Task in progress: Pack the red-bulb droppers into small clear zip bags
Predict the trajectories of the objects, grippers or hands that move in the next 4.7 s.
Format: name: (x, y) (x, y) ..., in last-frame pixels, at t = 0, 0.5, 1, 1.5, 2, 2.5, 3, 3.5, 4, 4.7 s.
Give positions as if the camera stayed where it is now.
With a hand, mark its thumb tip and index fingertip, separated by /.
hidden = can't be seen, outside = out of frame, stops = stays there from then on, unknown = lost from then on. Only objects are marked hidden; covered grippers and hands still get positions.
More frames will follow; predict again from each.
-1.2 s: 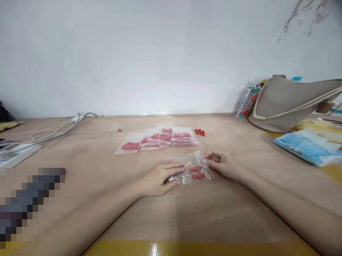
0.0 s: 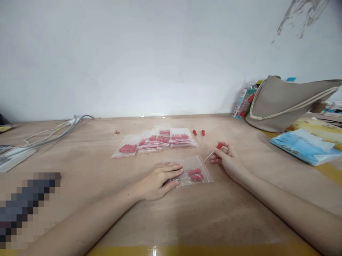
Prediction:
red-bulb dropper: (214, 151) (211, 154) (194, 166) hidden hidden hidden hidden hidden hidden hidden
red-bulb dropper: (204, 137) (204, 137) (204, 137) (222, 143) (216, 147) (200, 156) (189, 165) hidden hidden hidden
red-bulb dropper: (197, 137) (197, 137) (197, 137) (197, 137) (197, 137) (197, 137) (197, 137) (197, 136) (211, 144) (211, 150)
right hand: (213, 149)/(219, 144) (215, 148)/(220, 145) (201, 165)/(201, 165) (217, 140)/(221, 138) (216, 136)/(219, 135) (205, 150)/(211, 149) (196, 162)/(193, 165) (197, 140)/(200, 137) (209, 144)/(214, 134) (210, 147)/(220, 146)

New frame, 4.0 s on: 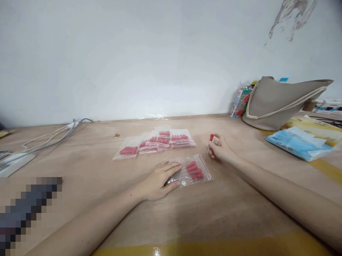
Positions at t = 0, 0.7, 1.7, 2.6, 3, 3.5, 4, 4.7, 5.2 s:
red-bulb dropper: (209, 144) (210, 149) (190, 162) hidden hidden hidden hidden hidden hidden
clear zip bag of droppers: (191, 171) (191, 171) (192, 170) (188, 167) (191, 160) (178, 154) stops
left hand: (179, 184)/(184, 166) (180, 184)/(185, 167) (180, 183)/(186, 165) (169, 160)/(174, 152) (182, 152)/(185, 146) (170, 144)/(172, 140) (172, 166)/(176, 160) (168, 166)/(171, 166) (181, 161)/(182, 162)
right hand: (208, 143)/(212, 134) (209, 147)/(218, 145) (195, 159)/(196, 160) (196, 160)/(198, 157) (197, 157)/(197, 159) (185, 153)/(185, 156) (191, 162)/(187, 159) (191, 160)/(190, 164) (186, 160)/(187, 162)

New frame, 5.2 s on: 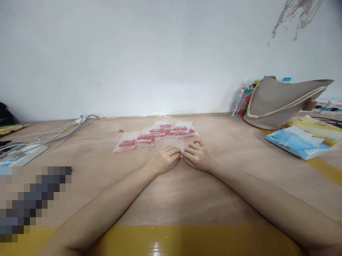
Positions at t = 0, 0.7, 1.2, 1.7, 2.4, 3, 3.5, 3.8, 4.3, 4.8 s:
clear zip bag of droppers: (175, 147) (175, 147) (177, 148) (177, 147) (211, 146) (209, 133) stops
clear zip bag of droppers: (181, 128) (181, 128) (181, 128) (181, 128) (181, 128) (180, 134) (174, 146) stops
left hand: (180, 156)/(181, 157) (176, 156)/(177, 156) (168, 156)/(167, 156) (165, 155)/(165, 157) (171, 137)/(175, 132) (172, 142)/(171, 144) (169, 156)/(168, 158) (175, 159)/(175, 157) (182, 154)/(181, 157) (174, 154)/(173, 156)
right hand: (185, 155)/(186, 157) (185, 155)/(187, 156) (191, 154)/(192, 157) (190, 155)/(192, 157) (221, 153)/(222, 156) (190, 146)/(188, 141) (188, 155)/(184, 157) (187, 153)/(186, 156) (184, 154)/(185, 156) (187, 153)/(188, 155)

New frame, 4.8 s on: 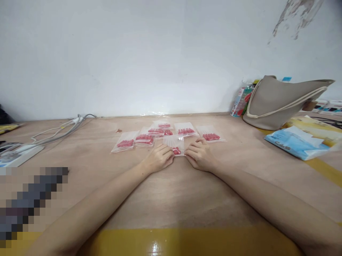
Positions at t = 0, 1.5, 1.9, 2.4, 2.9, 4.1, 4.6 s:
clear zip bag of droppers: (174, 146) (210, 132) stops
clear zip bag of droppers: (185, 129) (185, 129) (182, 134) (174, 147) (173, 145) (178, 147) (211, 126)
left hand: (173, 155)/(173, 157) (181, 137)/(185, 135) (176, 142)/(177, 142) (172, 157)/(174, 154) (183, 153)/(182, 155) (170, 159)/(173, 153) (187, 140)/(186, 129)
right hand: (187, 153)/(187, 155) (219, 136)/(218, 134) (193, 147)/(193, 142) (185, 152)/(183, 154) (186, 152)/(185, 153) (188, 154)/(186, 155) (219, 129)/(221, 129)

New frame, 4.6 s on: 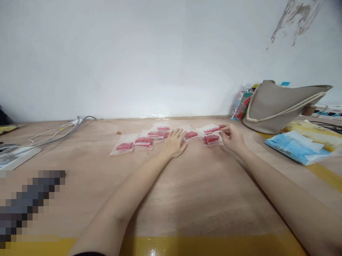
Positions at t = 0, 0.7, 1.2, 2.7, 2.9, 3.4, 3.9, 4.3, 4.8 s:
clear zip bag of droppers: (212, 129) (209, 134) (209, 134) (209, 134) (209, 134) (209, 134) (209, 134) (209, 134) (224, 137)
clear zip bag of droppers: (189, 134) (176, 149) (175, 150) (177, 149) (177, 149) (180, 146) (191, 139) (192, 138) (200, 136)
clear zip bag of droppers: (164, 128) (164, 128) (164, 128) (164, 128) (164, 128) (164, 128) (163, 127) (163, 127) (172, 136)
left hand: (187, 143)/(186, 132) (166, 165)/(168, 161) (175, 161)/(179, 158) (170, 157)/(166, 160) (171, 158)/(166, 160) (165, 146)/(165, 137) (164, 131)/(162, 128) (164, 130)/(163, 128) (168, 136)/(174, 134)
right hand: (219, 132)/(221, 132) (189, 159)/(187, 156) (188, 155)/(189, 158) (191, 155)/(191, 158) (192, 155)/(193, 158) (190, 149)/(184, 146) (199, 145)/(198, 146) (200, 144)/(199, 140) (204, 144)/(206, 140)

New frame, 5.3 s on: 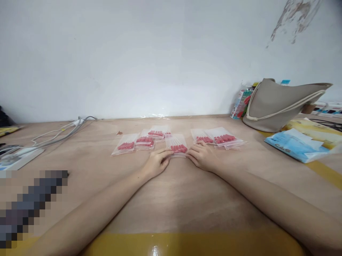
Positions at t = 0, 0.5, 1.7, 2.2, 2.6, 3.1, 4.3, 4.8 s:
clear zip bag of droppers: (177, 146) (176, 147) (175, 147) (176, 148) (178, 148) (204, 134) stops
clear zip bag of droppers: (156, 132) (156, 132) (156, 132) (156, 132) (156, 132) (157, 133) (174, 149) (174, 147)
left hand: (170, 157)/(175, 154) (170, 156)/(170, 158) (179, 155)/(179, 156) (167, 156)/(164, 160) (170, 161)/(172, 152) (157, 135)/(158, 136) (175, 161)/(177, 154) (181, 158)/(184, 157)
right hand: (187, 154)/(188, 156) (189, 157)/(187, 158) (186, 155)/(188, 156) (189, 154)/(192, 157) (188, 153)/(185, 155) (213, 138)/(212, 139) (188, 155)/(186, 157) (186, 155)/(187, 156)

